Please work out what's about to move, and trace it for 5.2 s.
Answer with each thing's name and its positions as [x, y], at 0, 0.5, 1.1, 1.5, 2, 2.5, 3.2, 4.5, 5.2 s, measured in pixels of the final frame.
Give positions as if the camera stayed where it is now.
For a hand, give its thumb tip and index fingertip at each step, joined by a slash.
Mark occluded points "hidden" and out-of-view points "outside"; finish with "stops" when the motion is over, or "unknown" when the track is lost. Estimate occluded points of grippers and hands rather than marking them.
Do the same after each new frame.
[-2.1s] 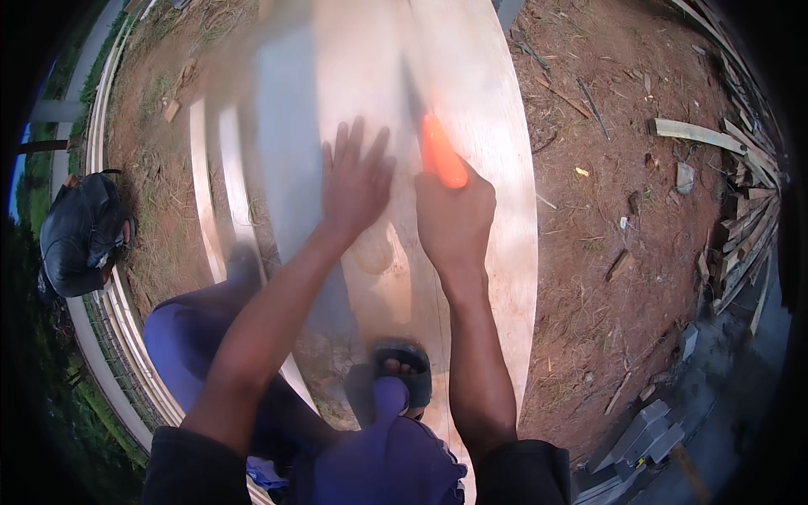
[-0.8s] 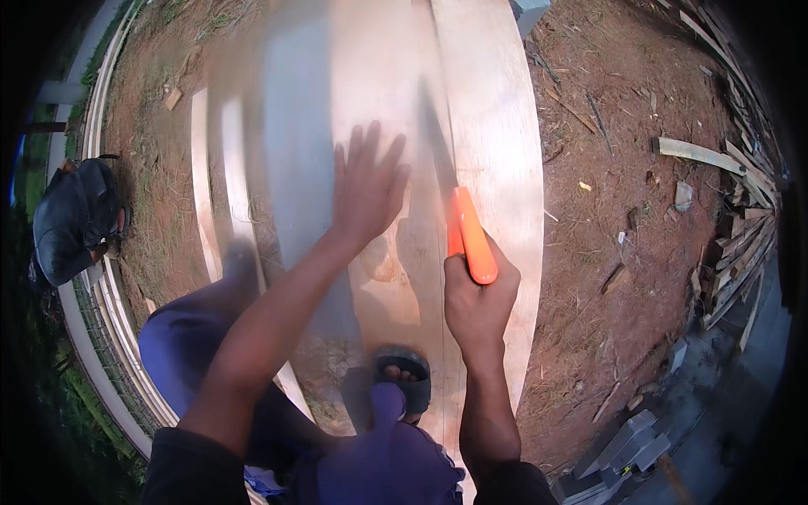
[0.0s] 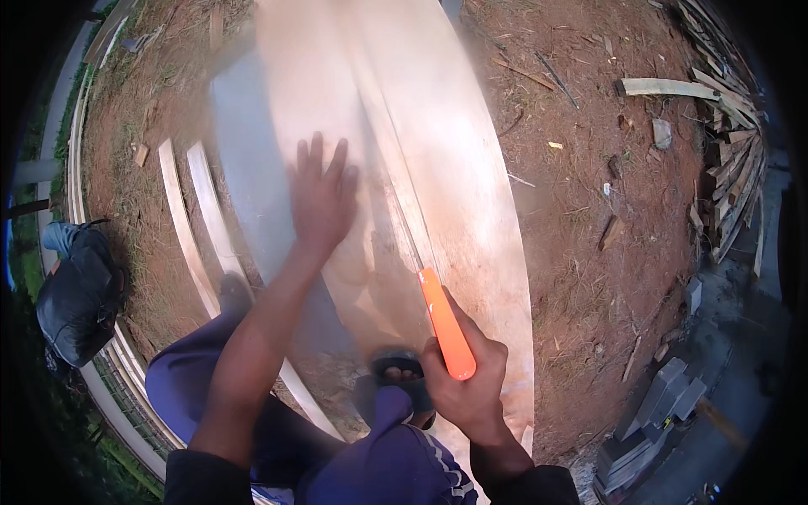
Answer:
hand saw with orange handle: [427, 270] [429, 235] [461, 314] [416, 200] [403, 166] [407, 173] [452, 296] [388, 120] [459, 327]
left hand: [359, 168]/[351, 138] [357, 165]/[350, 135] [363, 165]/[354, 135] [358, 165]/[350, 137] [359, 167]/[352, 139] [352, 165]/[344, 138] [367, 173]/[354, 139] [363, 227]/[344, 130] [372, 237]/[352, 136]
right hand: [422, 286]/[427, 257] [434, 304]/[440, 253] [459, 356]/[465, 303] [425, 278]/[430, 224] [419, 245]/[423, 202] [423, 254]/[427, 208] [457, 340]/[460, 282] [397, 194]/[405, 171] [457, 364]/[465, 312]

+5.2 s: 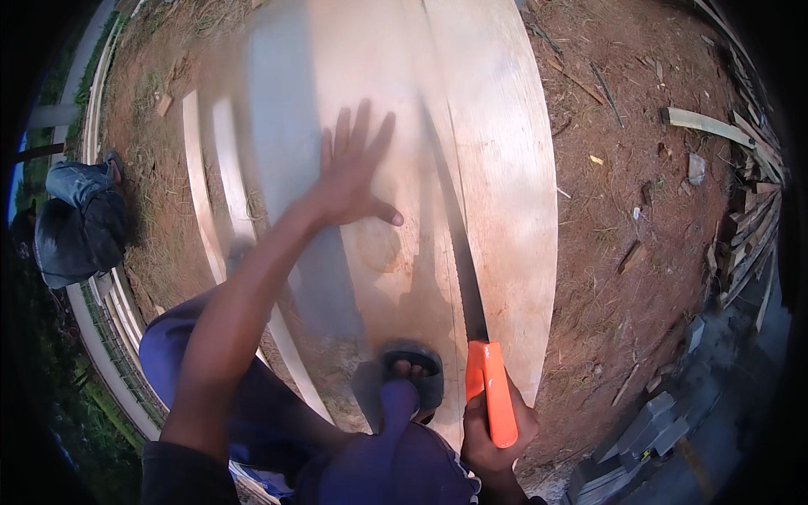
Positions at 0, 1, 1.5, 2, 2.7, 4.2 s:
hand saw with orange handle: [480, 340] [481, 334] [479, 317] [469, 289] [456, 207] [471, 284]
right hand: [472, 377]/[489, 325] [467, 376]/[483, 322] [474, 370]/[485, 314] [461, 345]/[477, 288] [448, 268]/[464, 218] [458, 333]/[474, 279]

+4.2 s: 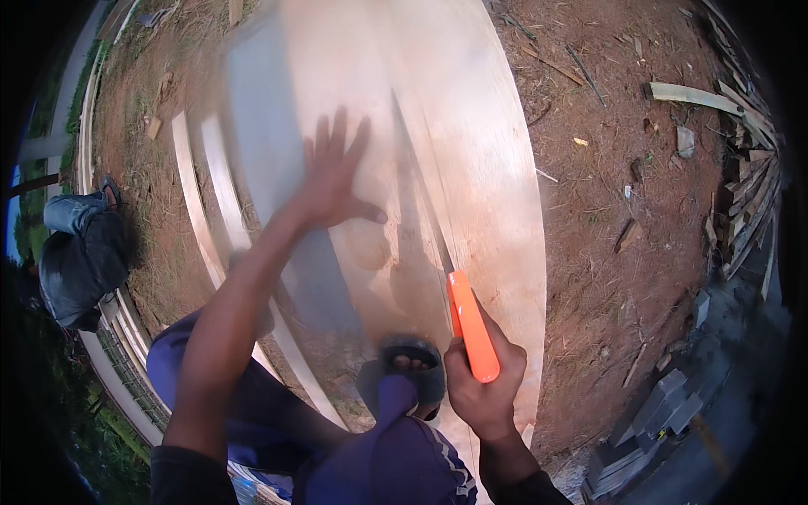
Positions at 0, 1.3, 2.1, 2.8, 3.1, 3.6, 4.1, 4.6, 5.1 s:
hand saw with orange handle: [456, 273] [420, 155] [440, 213] [423, 148] [461, 270] [460, 292] [469, 304] [469, 309] [464, 322]
right hand: [448, 322]/[459, 268] [423, 243]/[436, 196] [444, 275]/[451, 227] [433, 241]/[442, 194] [461, 329]/[470, 283] [456, 344]/[458, 299] [469, 356]/[476, 310] [466, 352]/[477, 301] [454, 366]/[468, 312]

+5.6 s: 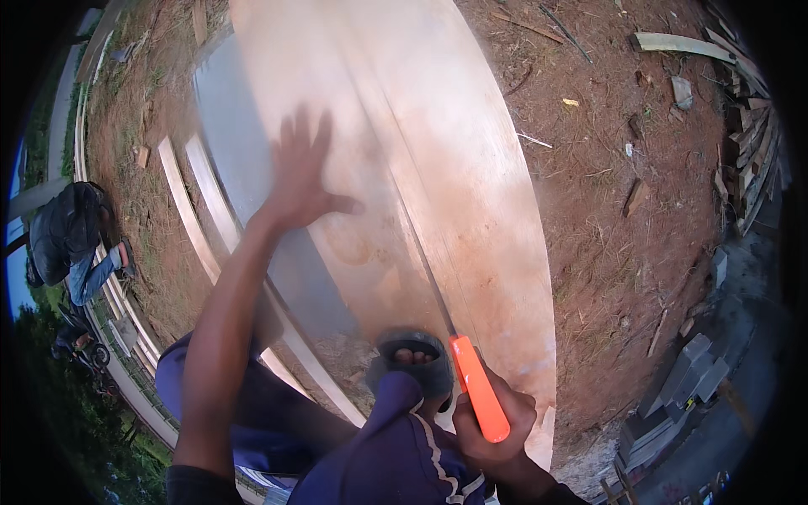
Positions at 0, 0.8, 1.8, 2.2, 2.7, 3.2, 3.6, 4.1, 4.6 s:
hand saw with orange handle: [458, 337] [369, 148] [367, 117] [365, 106] [381, 111] [377, 111] [439, 270] [437, 265] [446, 281]
right hand: [451, 387]/[465, 328] [389, 248]/[403, 195] [393, 209]/[398, 167] [392, 191]/[395, 163] [400, 209]/[403, 166] [393, 212]/[404, 169] [440, 321]/[444, 266] [442, 316]/[446, 269] [443, 319]/[445, 282]

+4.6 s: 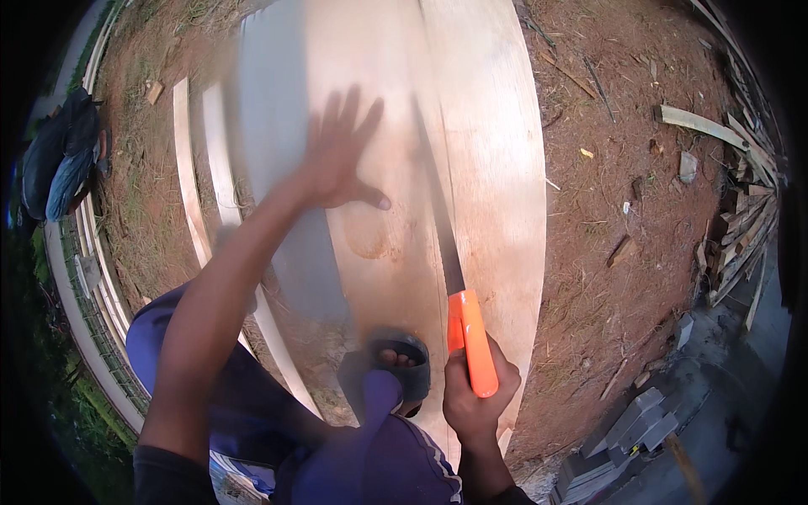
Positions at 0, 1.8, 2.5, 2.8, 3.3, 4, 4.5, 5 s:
hand saw with orange handle: [458, 292] [441, 247] [454, 300] [432, 228] [435, 235] [455, 306] [460, 338] [459, 357]
right hand: [449, 326]/[456, 292] [433, 309]/[452, 257] [452, 349]/[463, 303] [426, 297]/[444, 249] [425, 305]/[448, 255] [445, 348]/[460, 299] [450, 370]/[459, 331] [457, 391]/[461, 359]

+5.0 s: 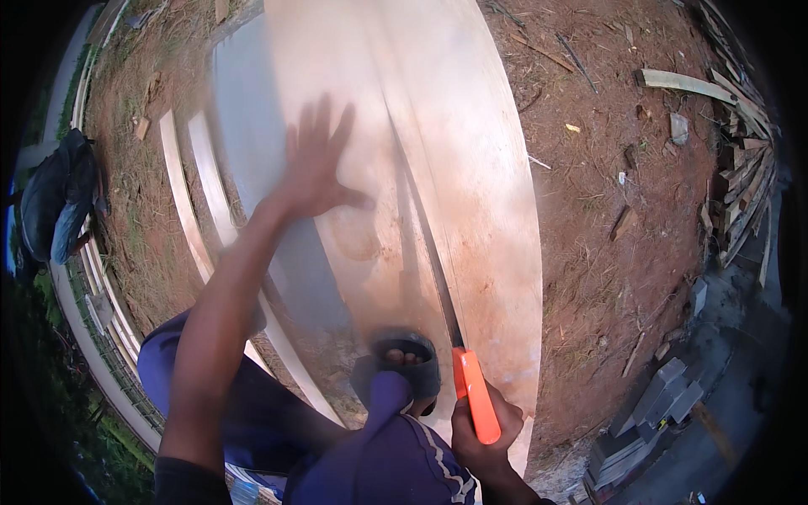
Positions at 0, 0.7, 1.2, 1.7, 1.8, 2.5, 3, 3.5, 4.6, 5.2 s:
hand saw with orange handle: [461, 348] [402, 117] [407, 110] [403, 105] [414, 188] [469, 368] [475, 384] [473, 373] [455, 308] [420, 151]
right hand: [462, 383]/[463, 351] [405, 196]/[419, 163] [412, 191]/[416, 175] [409, 196]/[419, 159] [418, 256]/[429, 212] [467, 392]/[469, 352] [478, 419]/[482, 390] [474, 392]/[474, 356] [450, 348]/[455, 307] [423, 244]/[429, 211]

